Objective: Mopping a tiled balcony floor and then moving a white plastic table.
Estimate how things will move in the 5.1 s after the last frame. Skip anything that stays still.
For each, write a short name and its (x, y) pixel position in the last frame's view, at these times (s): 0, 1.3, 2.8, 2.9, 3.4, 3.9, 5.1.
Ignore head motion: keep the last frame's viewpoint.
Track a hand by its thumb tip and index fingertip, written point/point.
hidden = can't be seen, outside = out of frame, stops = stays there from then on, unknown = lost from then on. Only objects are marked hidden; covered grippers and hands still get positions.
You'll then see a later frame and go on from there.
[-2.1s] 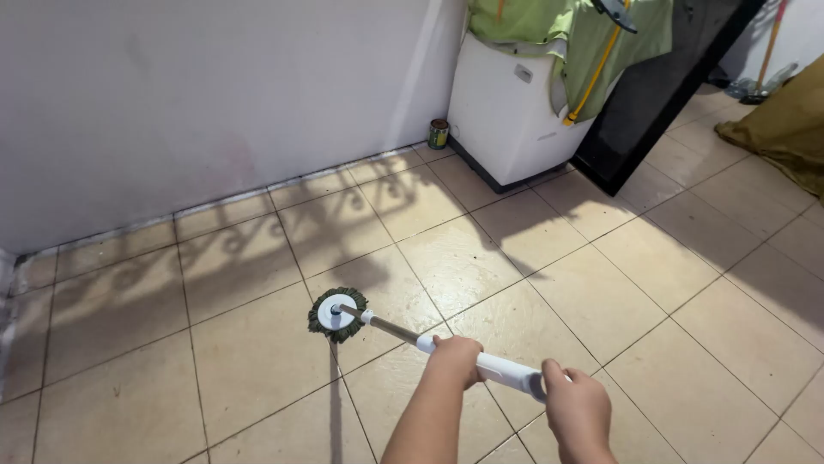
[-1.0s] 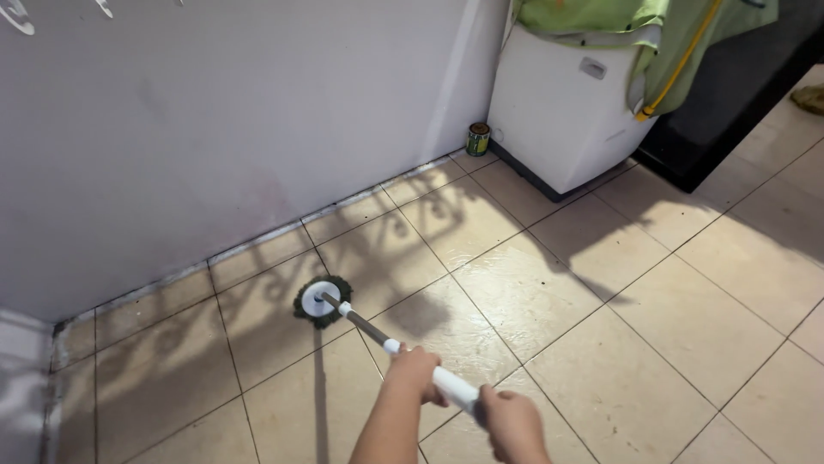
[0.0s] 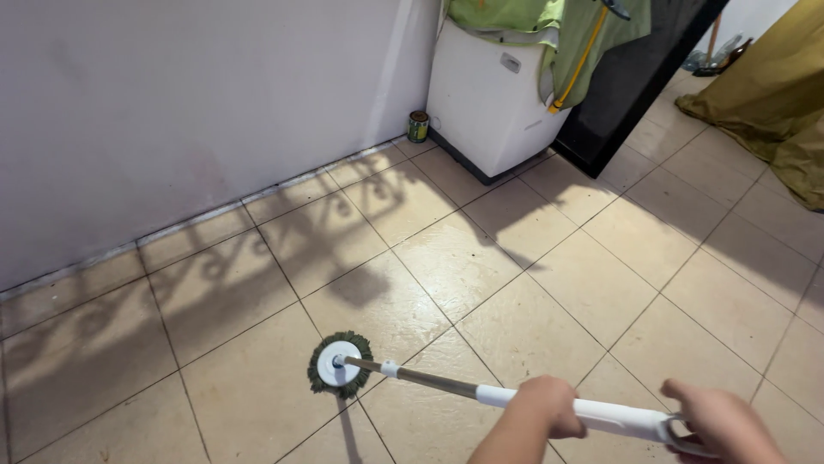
spin mop with white handle and green head: (463, 389) (485, 351) (400, 309) (430, 311) (584, 321) (483, 315) (590, 275)
left hand: (579, 435)/(570, 421) (594, 391)/(563, 367) (467, 333)/(464, 323) (501, 334)/(499, 325) (694, 347)/(675, 339) (562, 342)/(558, 334) (673, 292)/(651, 287)
right hand: (667, 384)/(685, 420) (654, 369)/(654, 386) (529, 319)/(532, 337) (570, 320)/(572, 336) (783, 330)/(782, 343) (625, 346)/(625, 347) (751, 258)/(750, 271)

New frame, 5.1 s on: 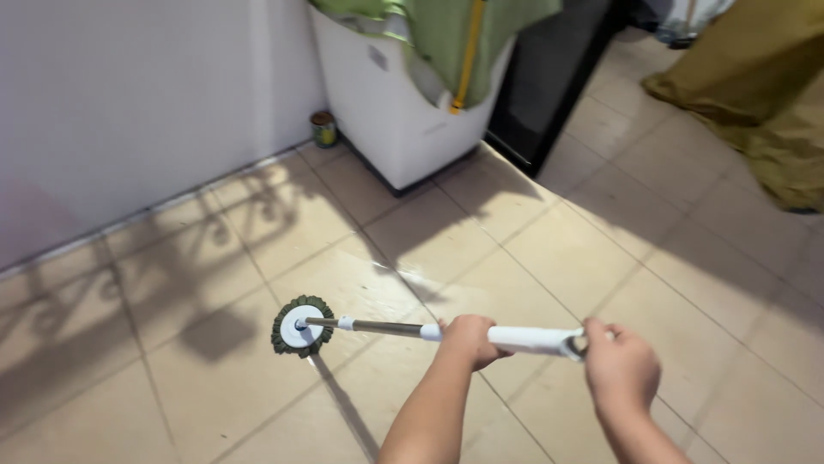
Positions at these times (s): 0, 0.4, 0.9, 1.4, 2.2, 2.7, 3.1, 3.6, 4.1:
spin mop with white handle and green head: (415, 330) (471, 353) (336, 328) (231, 287) (494, 328) (464, 327) (348, 275) (321, 255) (466, 297)
left hand: (513, 354)/(497, 343) (544, 363)/(540, 354) (397, 350)/(396, 349) (289, 322)/(294, 311) (588, 359)/(572, 345) (537, 361)/(532, 353) (399, 314)/(398, 303) (374, 301)/(371, 287) (529, 336)/(520, 323)
right hand: (591, 322)/(598, 335) (644, 321)/(640, 318) (436, 332)/(446, 348) (288, 316)/(295, 302) (677, 311)/(667, 331) (625, 336)/(624, 355) (433, 301)/(445, 314) (399, 271)/(411, 282) (586, 347)/(564, 318)

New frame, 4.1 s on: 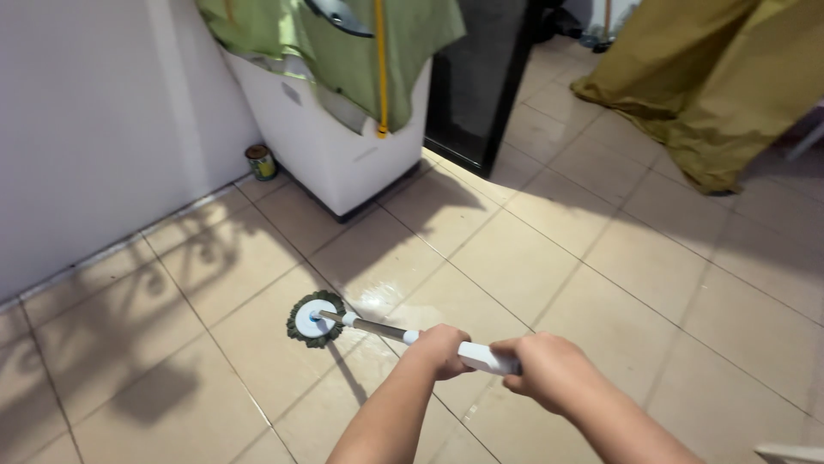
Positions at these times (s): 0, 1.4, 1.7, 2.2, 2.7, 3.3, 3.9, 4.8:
spin mop with white handle and green head: (399, 334) (303, 283) (334, 284) (494, 358) (484, 319) (423, 245) (468, 200) (523, 132)
left hand: (473, 369)/(465, 354) (337, 345)/(337, 325) (384, 343)/(380, 324) (570, 434)/(560, 406) (538, 375)/(535, 363) (468, 292)/(463, 282) (519, 221)/(507, 221) (561, 159)/(550, 154)
right hand: (515, 385)/(495, 352) (347, 360)/(360, 326) (398, 356)/(403, 322) (631, 444)/(616, 421) (592, 397)/(592, 374) (499, 289)/(504, 278) (589, 173)/(576, 185) (605, 104)/(603, 122)

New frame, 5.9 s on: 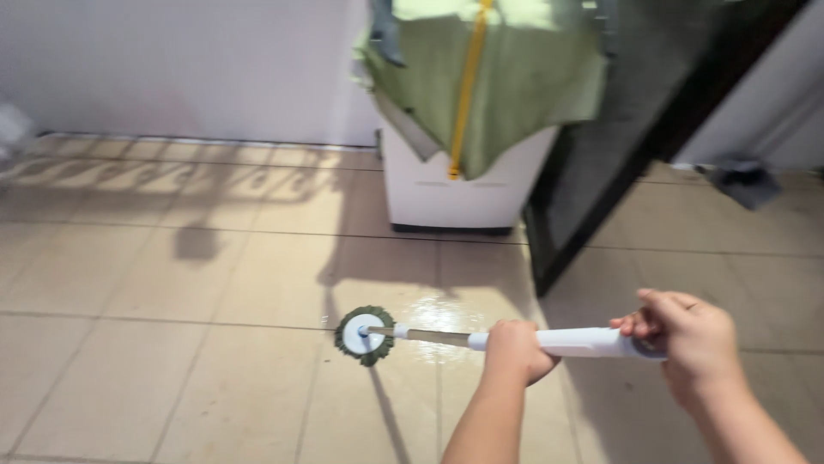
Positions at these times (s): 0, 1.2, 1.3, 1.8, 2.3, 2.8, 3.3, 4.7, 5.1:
spin mop with white handle and green head: (463, 340) (246, 323) (275, 323) (183, 359) (9, 373) (73, 340) (111, 338) outside outside
left hand: (557, 350)/(536, 346) (337, 330)/(328, 313) (365, 322)/(359, 312) (271, 367)/(269, 352) (97, 412)/(99, 386) (178, 355)/(177, 333) (214, 331)/(217, 320) (5, 312)/(19, 311) outside
right hand: (647, 293)/(647, 314) (355, 267)/(354, 285) (392, 256)/(385, 266) (273, 375)/(260, 342) (69, 422)/(64, 387) (157, 350)/(149, 323) (199, 309)/(182, 295) outside outside

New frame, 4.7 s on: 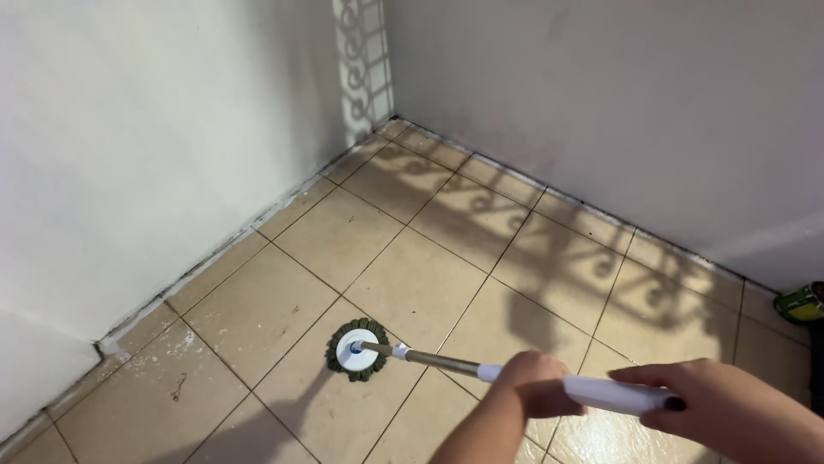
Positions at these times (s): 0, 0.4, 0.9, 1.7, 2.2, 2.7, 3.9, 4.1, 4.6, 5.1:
spin mop with white handle and green head: (471, 369) (369, 333) (238, 266) (383, 329) (350, 353) (205, 319) (319, 390) (268, 378) (156, 358) (254, 363)
left hand: (582, 413)/(567, 399) (446, 370)/(439, 362) (278, 310)/(280, 301) (470, 372)/(461, 356) (431, 387)/(427, 379) (272, 355)/(269, 350) (403, 435)/(402, 420) (352, 416)/(352, 410) (221, 393)/(220, 388) (345, 377)/(336, 374)
right hand: (643, 421)/(616, 378) (464, 380)/(454, 352) (266, 316)/(282, 308) (509, 341)/(532, 360) (472, 347)/(467, 372) (287, 332)/(280, 357) (436, 405)/(454, 415) (366, 407)/(373, 408) (214, 393)/(230, 391) (367, 358)/(379, 368)

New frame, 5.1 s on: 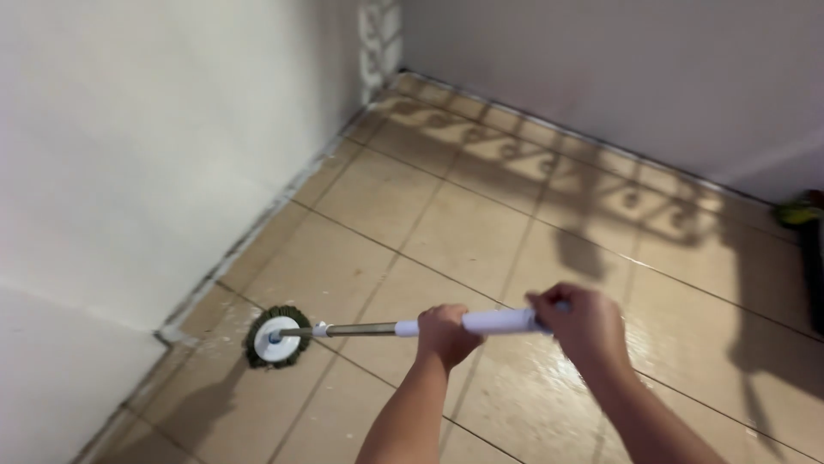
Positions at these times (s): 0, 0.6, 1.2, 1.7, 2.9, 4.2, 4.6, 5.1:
spin mop with white handle and green head: (391, 329) (434, 345) (222, 423) (363, 351) (324, 318) (440, 372) (513, 395) outside
left hand: (479, 329)/(469, 327) (525, 320)/(508, 316) (319, 412)/(301, 398) (453, 339)/(437, 335) (384, 365)/(382, 343) (489, 434)/(485, 400) (606, 454)/(585, 428) outside
right hand: (530, 298)/(538, 307) (582, 228)/(582, 255) (332, 370)/(328, 379) (488, 280)/(488, 304) (404, 362)/(406, 347) (521, 440)/(519, 419) (632, 459)/(632, 441) outside

